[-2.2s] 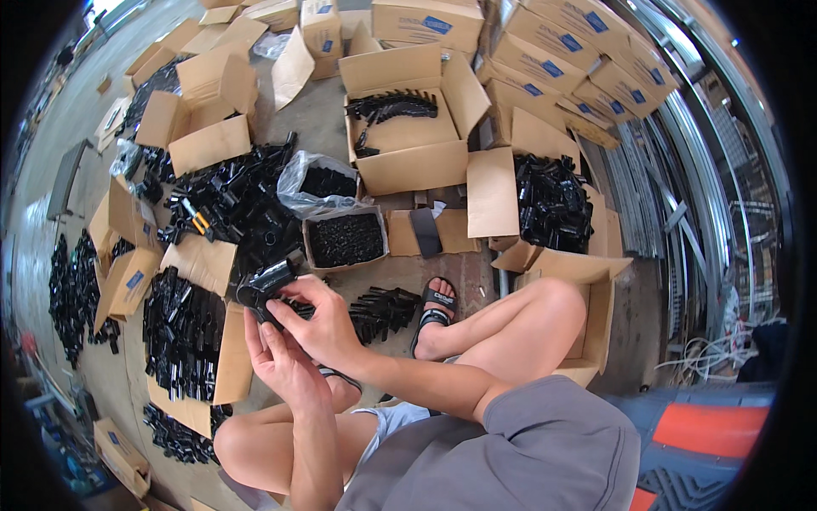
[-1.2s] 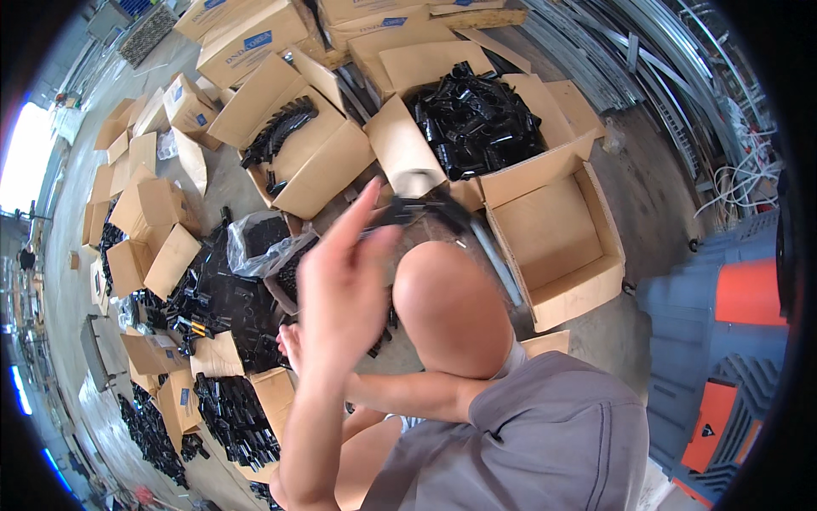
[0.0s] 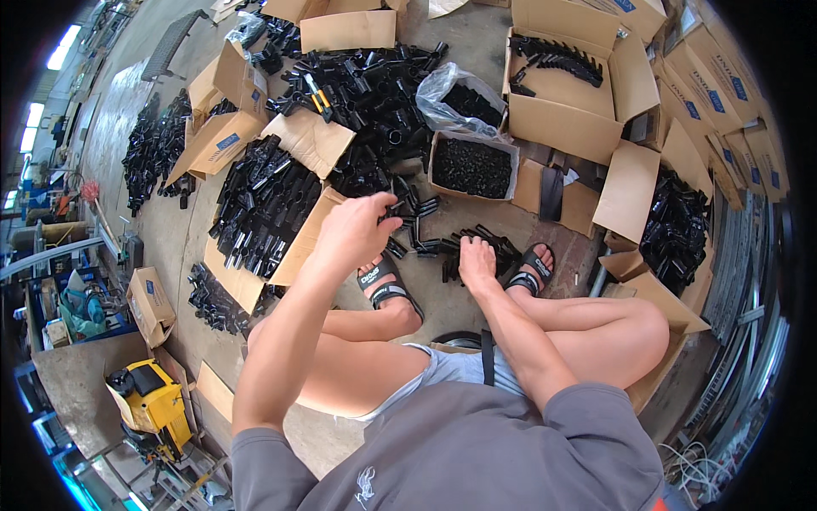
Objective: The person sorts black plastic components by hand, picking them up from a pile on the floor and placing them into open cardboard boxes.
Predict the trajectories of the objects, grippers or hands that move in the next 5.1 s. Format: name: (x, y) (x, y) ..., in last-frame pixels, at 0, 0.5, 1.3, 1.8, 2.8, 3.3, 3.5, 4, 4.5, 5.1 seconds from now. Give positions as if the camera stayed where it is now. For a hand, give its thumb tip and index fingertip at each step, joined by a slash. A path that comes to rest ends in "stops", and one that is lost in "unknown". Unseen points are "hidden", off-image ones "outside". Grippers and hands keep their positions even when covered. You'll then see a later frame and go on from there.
black elbow pipe joint: hidden (464, 239) (425, 232) (417, 231) (385, 205) (355, 161) (341, 158) (338, 164) (322, 149) (337, 166)
small black bolt: hidden hidden hidden hidden hidden hidden hidden (489, 113) (398, 146) (376, 162)
left hand: (394, 225)/(388, 204) (386, 251)/(382, 243) (411, 239)/(406, 223) (401, 235)/(397, 220) (379, 199)/(368, 173) (350, 169)/(337, 141) (342, 164)/(328, 139) (326, 153)/(322, 136) (282, 141)/(303, 136) (298, 163)/(298, 137)
right hand: (467, 251)/(466, 244) (477, 229)/(471, 222) (447, 211)/(439, 205) (433, 219)/(432, 196) (424, 187)/(414, 175) (479, 108)/(480, 105) (477, 111)/(476, 106) (487, 112)/(488, 111) (397, 157)/(396, 148) (378, 167)/(383, 153)

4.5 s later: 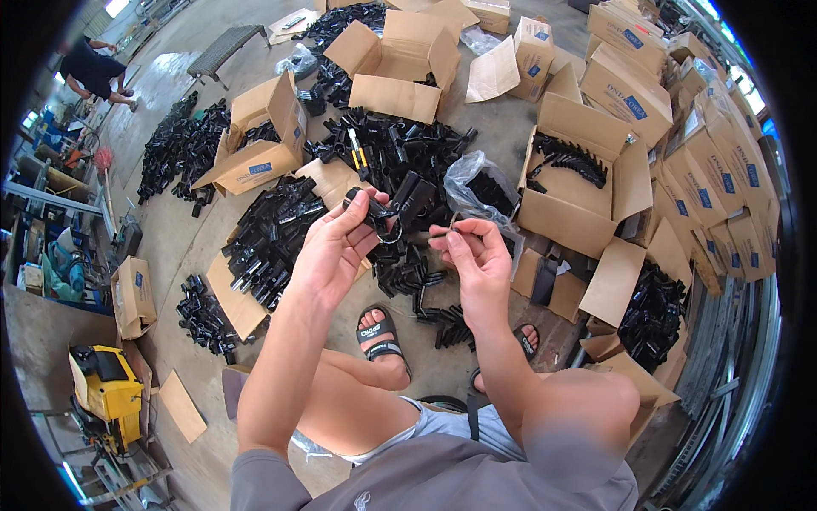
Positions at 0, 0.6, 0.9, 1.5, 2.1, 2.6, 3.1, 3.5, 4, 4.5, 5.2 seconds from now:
black elbow pipe joint: (389, 211) (407, 230) (422, 230) (430, 262) (419, 253) (424, 248) (427, 250) (432, 242) stops
small black bolt: (451, 225) (436, 234) hidden hidden hidden hidden hidden hidden hidden hidden hidden
small black nut: hidden hidden hidden hidden hidden hidden (483, 238) (438, 251) stops
left hand: (360, 194)/(374, 194) (382, 219)/(379, 196) (414, 242)/(397, 199) (416, 245)/(427, 250) (402, 236)/(414, 241) (408, 236)/(410, 232) (415, 241)/(413, 232) (428, 247)/(421, 229) stops
right hand: (449, 234)/(449, 226) (438, 239)/(442, 228) (454, 243)/(453, 230) (446, 252)/(433, 254) (492, 251)/(497, 248) (486, 254)/(490, 254) (487, 239)/(486, 233) (439, 258)/(445, 246) stops

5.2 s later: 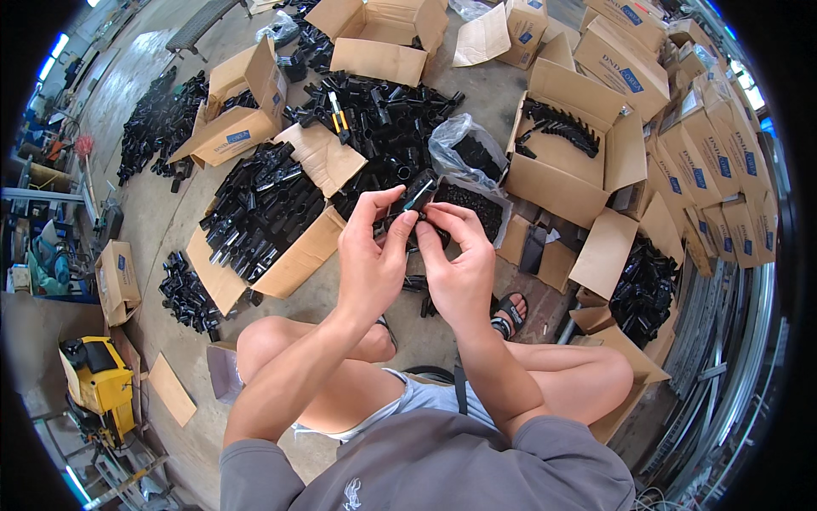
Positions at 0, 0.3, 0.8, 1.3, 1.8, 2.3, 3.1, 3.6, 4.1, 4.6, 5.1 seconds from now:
left hand: (408, 215)/(400, 194) (395, 220)/(391, 196) (400, 219)/(395, 197) (409, 219)/(400, 196) (409, 217)/(401, 196) (413, 220)/(406, 199) (415, 218)/(404, 196) (420, 223)/(408, 199) (416, 220)/(405, 193) (426, 233)/(418, 209) (416, 234)/(409, 210)
right hand: (423, 227)/(427, 214) (417, 224)/(422, 215) (421, 224)/(427, 218) (420, 227)/(427, 214) (424, 223)/(429, 216) (432, 218)/(434, 215) (435, 215)/(441, 206) (442, 219)/(441, 207) (433, 222)/(434, 214) (452, 204)/(449, 198) (455, 187)/(443, 182)

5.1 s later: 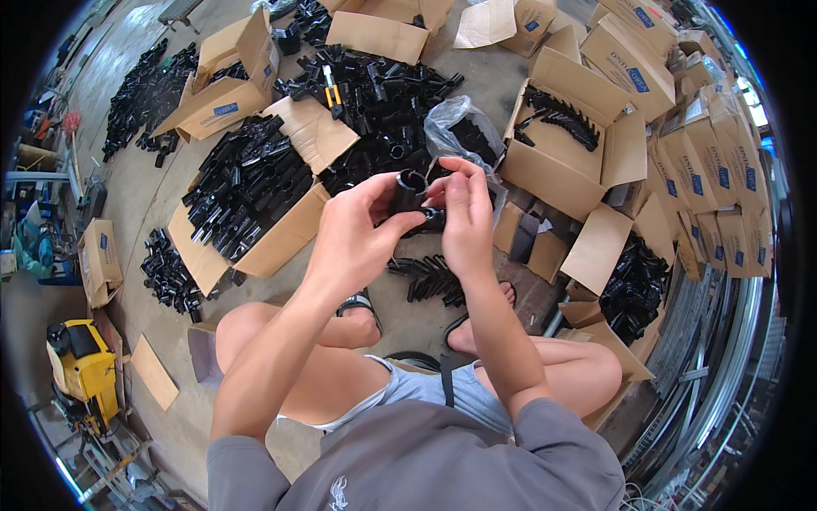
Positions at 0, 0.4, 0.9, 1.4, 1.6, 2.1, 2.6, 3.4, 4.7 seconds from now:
black elbow pipe joint: (419, 201) (402, 194) (416, 184) (391, 170) (390, 174) (401, 177) (421, 190) (417, 188) (427, 204)
left hand: (419, 217)/(413, 191) (402, 194)/(395, 182) (410, 178)/(390, 165) (372, 156)/(379, 162) (370, 160)/(381, 169) (379, 170)/(383, 162) (412, 190)/(395, 166) (407, 192)/(382, 161) (424, 230)/(405, 192)
right hand: (462, 170)/(449, 164) (491, 142)/(490, 142) (492, 144)/(494, 136) (446, 177)/(451, 171) (431, 196)/(446, 193) (434, 198)/(448, 193) (452, 205)/(455, 195) (442, 207)/(441, 193) (455, 217)/(442, 208)

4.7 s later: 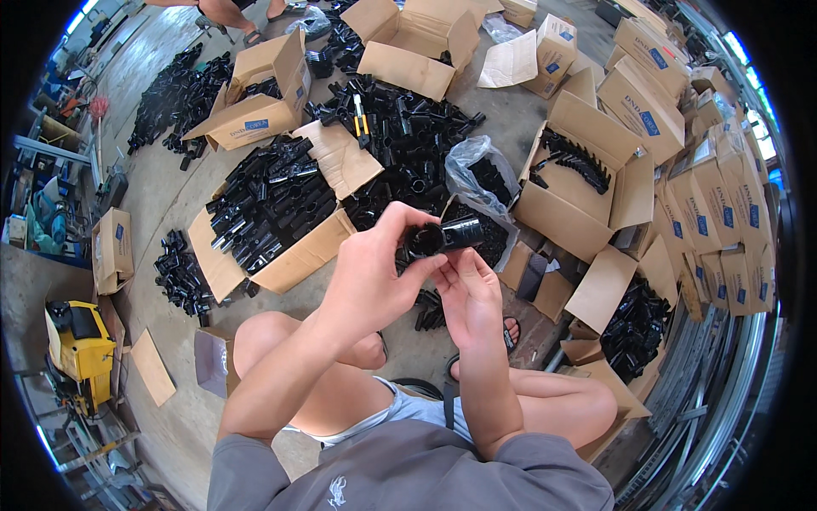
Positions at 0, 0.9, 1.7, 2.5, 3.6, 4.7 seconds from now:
black elbow pipe joint: (443, 238) (444, 248) (426, 247) (427, 243) (438, 244) (435, 221)
left hand: (439, 262)/(424, 226) (437, 232)/(454, 240) (413, 234)/(431, 245) (413, 228)/(431, 237) (420, 232)/(432, 237) (425, 229)/(420, 208)
right hand: (467, 251)/(455, 242) (487, 227)/(486, 226) (483, 245)/(483, 238) (442, 244)/(438, 233) (448, 252)/(440, 239) (446, 236)/(445, 230)

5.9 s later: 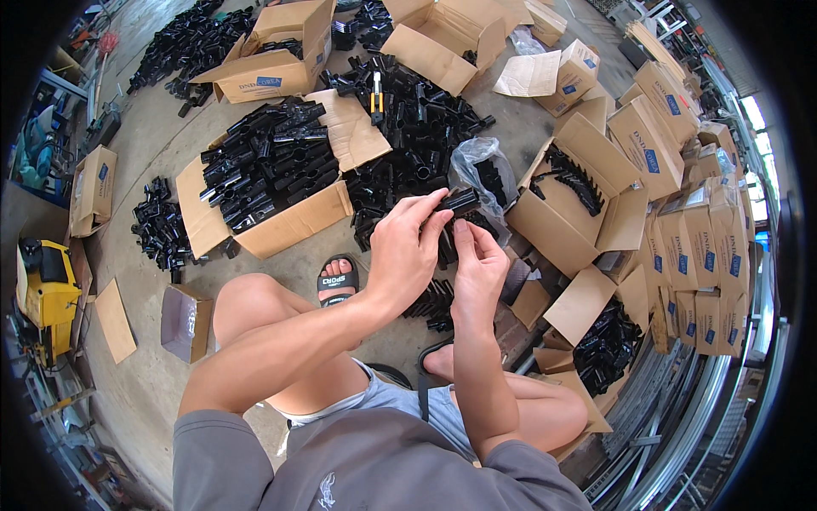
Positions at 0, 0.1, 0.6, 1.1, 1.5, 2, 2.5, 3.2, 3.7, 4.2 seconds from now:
black elbow pipe joint: (454, 208) (455, 208) (458, 212) (458, 211) (457, 210) (439, 209) (407, 169) (423, 172) (439, 183) (442, 183)
small black nut: hidden hidden hidden hidden hidden hidden hidden (474, 228) (455, 188) (444, 186)
left hand: (444, 214)/(443, 190) (444, 214)/(443, 191) (448, 218)/(448, 194) (448, 218)/(448, 195) (445, 218)/(445, 195) (428, 194)/(426, 183) (391, 154)/(395, 150) (410, 160)/(415, 153) (428, 176)/(425, 158) (432, 180)/(429, 158)
right hand: (458, 225)/(456, 221) (458, 225)/(456, 221) (457, 227)/(457, 224) (463, 227)/(460, 224) (460, 225)/(458, 222) (501, 225)/(489, 222) (462, 241)/(469, 237) (472, 228)/(474, 224) (458, 193)/(462, 180) (451, 189)/(447, 182)

